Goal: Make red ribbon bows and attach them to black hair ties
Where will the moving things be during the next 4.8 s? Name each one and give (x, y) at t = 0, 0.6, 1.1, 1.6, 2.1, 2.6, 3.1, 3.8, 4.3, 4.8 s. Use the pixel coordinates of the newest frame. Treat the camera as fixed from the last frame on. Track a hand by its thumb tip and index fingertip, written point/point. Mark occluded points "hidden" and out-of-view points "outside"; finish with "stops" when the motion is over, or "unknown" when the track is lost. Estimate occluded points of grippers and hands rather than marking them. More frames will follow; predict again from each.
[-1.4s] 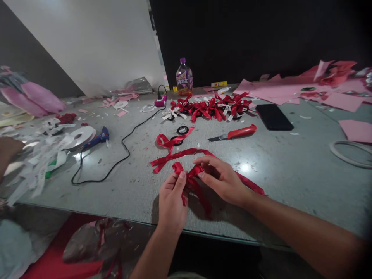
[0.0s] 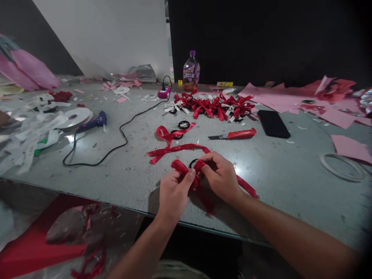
red ribbon bow: (192, 171) (190, 170) (191, 170) (189, 168) (190, 170) (189, 175) (189, 180) (189, 174) (197, 169) (194, 168)
left hand: (194, 170)/(194, 179) (190, 170)/(191, 177) (190, 170)/(194, 178) (191, 168)/(193, 166) (181, 169)/(180, 164) (178, 186)/(177, 183) (176, 176)/(172, 184) (178, 171)/(185, 171) (199, 182)/(203, 188) (196, 176)/(200, 175)
right hand: (200, 163)/(199, 164) (198, 173)/(193, 157) (193, 164)/(191, 176) (193, 166)/(187, 168) (191, 166)/(199, 175) (189, 169)/(199, 177) (187, 175)/(188, 185) (190, 170)/(190, 177) (195, 167)/(197, 174) (193, 167)/(191, 172)

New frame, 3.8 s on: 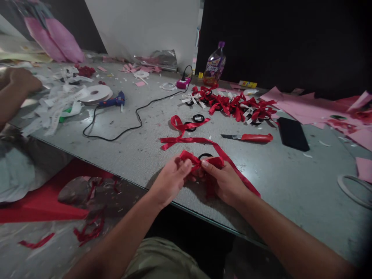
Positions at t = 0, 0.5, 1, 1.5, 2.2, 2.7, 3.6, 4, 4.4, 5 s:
red ribbon bow: (200, 164) (208, 161) (206, 159) (203, 162) (201, 159) (201, 157) (183, 157) (176, 152) (201, 162) (188, 159)
left hand: (192, 159)/(196, 161) (209, 174)/(212, 179) (207, 167)/(210, 167) (201, 158)/(199, 171) (208, 160)/(206, 175) (205, 170)/(201, 181) (183, 159)/(179, 173) (174, 153)/(175, 163) (201, 163)/(202, 174) (187, 161)/(180, 155)
right hand: (202, 160)/(200, 167) (208, 158)/(208, 166) (206, 158)/(202, 163) (206, 160)/(208, 167) (206, 162)/(202, 156) (202, 164)/(197, 164) (225, 149)/(216, 156) (203, 164)/(203, 161) (205, 164)/(203, 169) (206, 158)/(206, 155)

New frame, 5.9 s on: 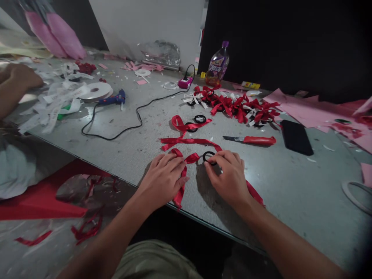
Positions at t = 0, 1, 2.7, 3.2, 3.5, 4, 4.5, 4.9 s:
black hair tie: (209, 158) (199, 174) (215, 148) (210, 145) (207, 143) (200, 151) stops
blue hot glue gun: (114, 99) (114, 99) hidden hidden hidden (176, 132) (179, 135) (180, 135)
left hand: (188, 177)/(188, 164) (177, 175)/(182, 166) unknown
right hand: (208, 163)/(208, 161) (207, 170)/(204, 167) (220, 147)/(223, 141) (217, 149)/(222, 139) (214, 148)/(218, 138) (205, 153)/(213, 144) stops

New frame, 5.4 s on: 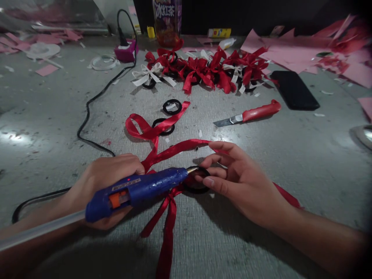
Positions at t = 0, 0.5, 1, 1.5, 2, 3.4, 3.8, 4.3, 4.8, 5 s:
black hair tie: (197, 180) (198, 179) (199, 178) (199, 176) (200, 174) (199, 176) (201, 177) (203, 176) (203, 171) (210, 165)
blue hot glue gun: (137, 191) (137, 191) (138, 190) (139, 189) (140, 187) (138, 183) (138, 176) outside outside outside
left hand: (138, 194)/(139, 188) (137, 194)/(138, 188) (138, 192)/(138, 188) (138, 190)/(139, 187) (137, 189)/(138, 185) (137, 189)/(150, 181) (137, 180)/(146, 175) (53, 100)/(69, 96) outside (58, 123)/(84, 113)
right hand: (205, 178)/(209, 148) (206, 177)/(211, 148) (206, 177)/(213, 149) (208, 175)/(214, 149) (210, 172)/(219, 148) (208, 176)/(217, 151) (210, 179)/(223, 156) (212, 171)/(221, 149) (215, 168)/(224, 144) (225, 161)/(236, 140)

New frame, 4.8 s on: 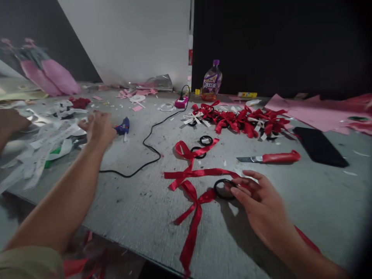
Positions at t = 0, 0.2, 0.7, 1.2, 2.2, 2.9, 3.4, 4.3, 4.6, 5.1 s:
red ribbon bow: (197, 202) (197, 202) (197, 208) (240, 189) (249, 214) (248, 209) (238, 189) (243, 180) (245, 186) (243, 187)
black hair tie: (226, 189) (232, 185) (241, 184) (245, 191) (245, 195) (241, 194) (231, 195) (233, 180) stops
left hand: (120, 125)/(123, 124) (158, 140)/(167, 137) (195, 205)/(192, 201) (237, 191)/(237, 191) (235, 198)/(237, 203) (233, 196)/(233, 200) (241, 208)/(233, 172) (233, 189)/(230, 188) (232, 191)/(236, 189) (231, 191)/(233, 192)
right hand: (235, 187)/(244, 174) (243, 183)/(253, 172) (250, 183)/(260, 171) (247, 184)/(257, 171) (255, 210)/(278, 199) (251, 211)/(274, 202) (242, 194)/(254, 182) (255, 190)/(263, 183) (249, 191)/(247, 192) (247, 189)/(243, 195)

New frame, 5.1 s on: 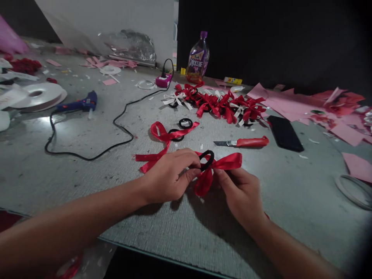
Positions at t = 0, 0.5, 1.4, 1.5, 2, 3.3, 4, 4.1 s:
red ribbon bow: (212, 167) (212, 169) (210, 174) (210, 174) (206, 166) (209, 168) (214, 164) (220, 159)
black hair tie: (205, 161) (205, 162) (206, 165) (206, 165) (202, 175) (204, 179) (208, 173) (216, 166)
left hand: (200, 171)/(202, 172) (198, 170)/(200, 174) (194, 177)/(200, 179) (194, 178)/(200, 180) unknown
right hand: (216, 169)/(211, 174) (214, 172)/(208, 177) (209, 175)/(210, 187) (209, 175)/(210, 186) (215, 173)/(209, 170) (209, 172)/(203, 169) (213, 167)/(209, 163) (226, 161)/(221, 157)

